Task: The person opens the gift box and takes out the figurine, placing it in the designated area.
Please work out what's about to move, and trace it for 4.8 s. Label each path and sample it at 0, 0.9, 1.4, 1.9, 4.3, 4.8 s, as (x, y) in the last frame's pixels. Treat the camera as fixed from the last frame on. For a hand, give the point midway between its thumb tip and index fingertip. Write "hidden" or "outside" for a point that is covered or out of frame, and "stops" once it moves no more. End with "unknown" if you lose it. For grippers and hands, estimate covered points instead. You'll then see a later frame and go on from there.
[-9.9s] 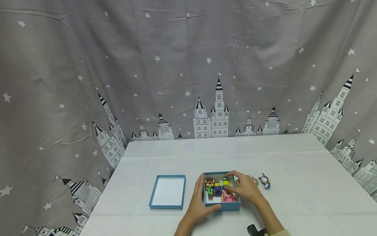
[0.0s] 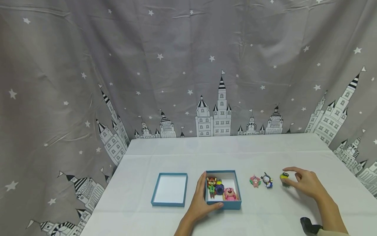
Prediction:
right hand: (271, 174) (238, 178) (222, 188) (219, 191) unknown

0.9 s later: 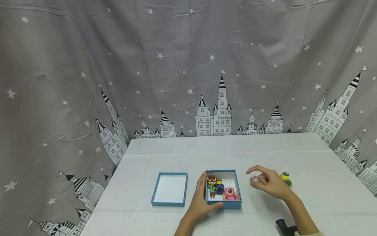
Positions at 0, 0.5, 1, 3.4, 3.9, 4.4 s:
right hand: (238, 178) (223, 188) (219, 191) unknown

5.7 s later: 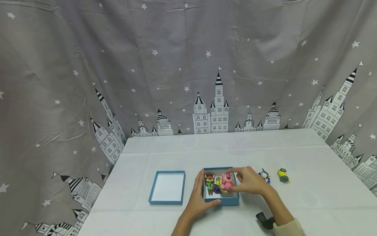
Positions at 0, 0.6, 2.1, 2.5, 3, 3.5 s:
pink bear figurine: (227, 183) (241, 177) (260, 199) stops
right hand: (216, 181) (230, 176) (248, 197) (248, 197) (242, 183) (226, 173)

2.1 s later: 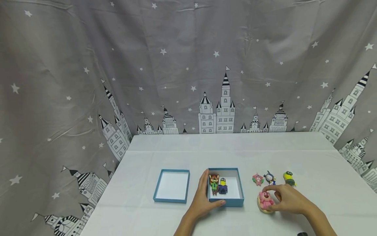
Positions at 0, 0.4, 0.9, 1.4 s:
right hand: (253, 199) (253, 198) (247, 184) (231, 173)

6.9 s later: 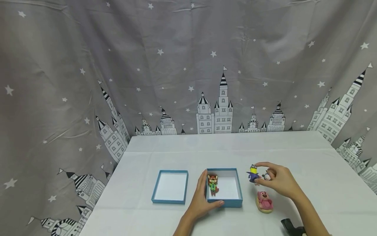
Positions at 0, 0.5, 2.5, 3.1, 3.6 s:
minion figurine in blue cape: (253, 174) (274, 183) (284, 201) (284, 201) hidden
right hand: (244, 173) (266, 181) (274, 196) (264, 182) (229, 174)

